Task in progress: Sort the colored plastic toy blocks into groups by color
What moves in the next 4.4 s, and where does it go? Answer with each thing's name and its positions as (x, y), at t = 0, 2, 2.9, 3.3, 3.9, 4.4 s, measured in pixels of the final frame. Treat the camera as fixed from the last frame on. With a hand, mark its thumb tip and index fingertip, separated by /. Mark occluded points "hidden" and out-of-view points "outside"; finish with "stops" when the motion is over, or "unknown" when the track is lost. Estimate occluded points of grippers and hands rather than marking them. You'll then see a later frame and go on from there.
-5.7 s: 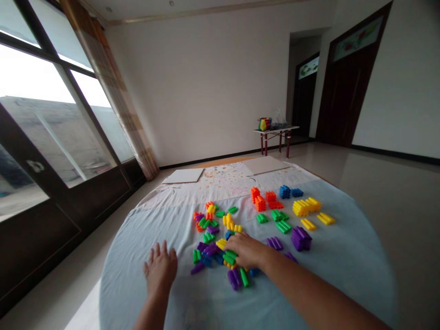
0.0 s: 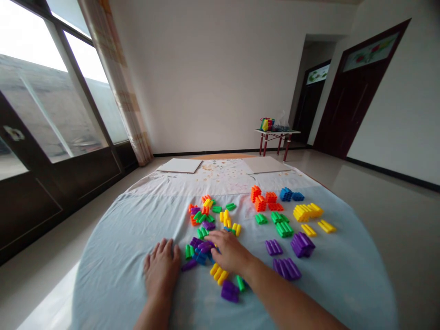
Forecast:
purple three-ridge block: hidden (238, 249) (235, 244) (247, 228) (278, 232) (273, 242)
left hand: (175, 247)/(172, 242) (180, 238)/(181, 232) (183, 238)/(184, 234) stops
right hand: (212, 251)/(202, 239) (238, 255)/(234, 253) (231, 249)/(229, 240) (247, 235)/(245, 225) (284, 238)/(276, 230) (278, 247)/(273, 247)

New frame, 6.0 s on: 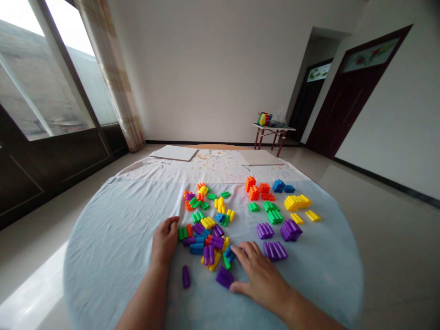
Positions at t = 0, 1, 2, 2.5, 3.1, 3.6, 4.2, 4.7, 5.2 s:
purple four-ridge block: hidden hidden hidden (212, 232) (220, 241) (270, 247) stops
left hand: (177, 222)/(180, 219) (179, 222)/(183, 220) (190, 224)/(193, 224) (182, 220)/(185, 225) (179, 219)/(180, 225) stops
right hand: (235, 289)/(230, 249) (193, 242)/(190, 229) (196, 234)/(192, 218) (210, 239)/(209, 221) (219, 250)/(216, 234) (268, 251)/(266, 237) (272, 260)/(259, 236) (275, 257)/(258, 237) (276, 258)/(259, 240)

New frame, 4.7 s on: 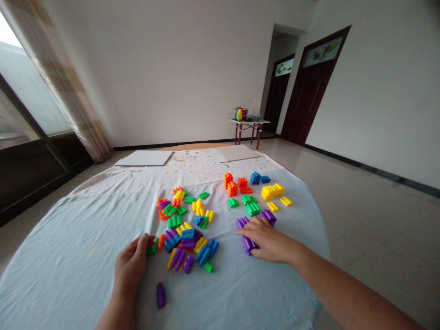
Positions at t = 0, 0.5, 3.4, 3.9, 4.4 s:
blue ridged block: (188, 234) (188, 234) (256, 173) stops
right hand: (253, 251)/(236, 235) (254, 252)/(238, 237) (255, 176)/(258, 171) (259, 176)/(259, 173) (258, 173)/(257, 169)

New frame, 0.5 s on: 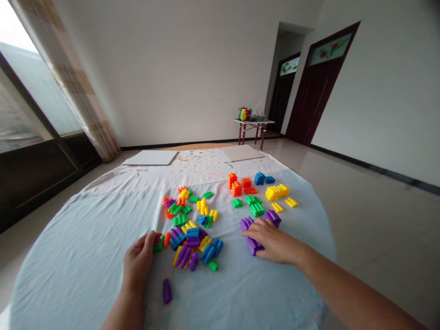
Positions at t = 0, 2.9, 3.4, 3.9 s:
blue ridged block: (193, 233) (260, 173) stops
right hand: (259, 252)/(242, 237) (259, 176)/(262, 171) (263, 177)/(264, 173) (262, 174)/(261, 169)

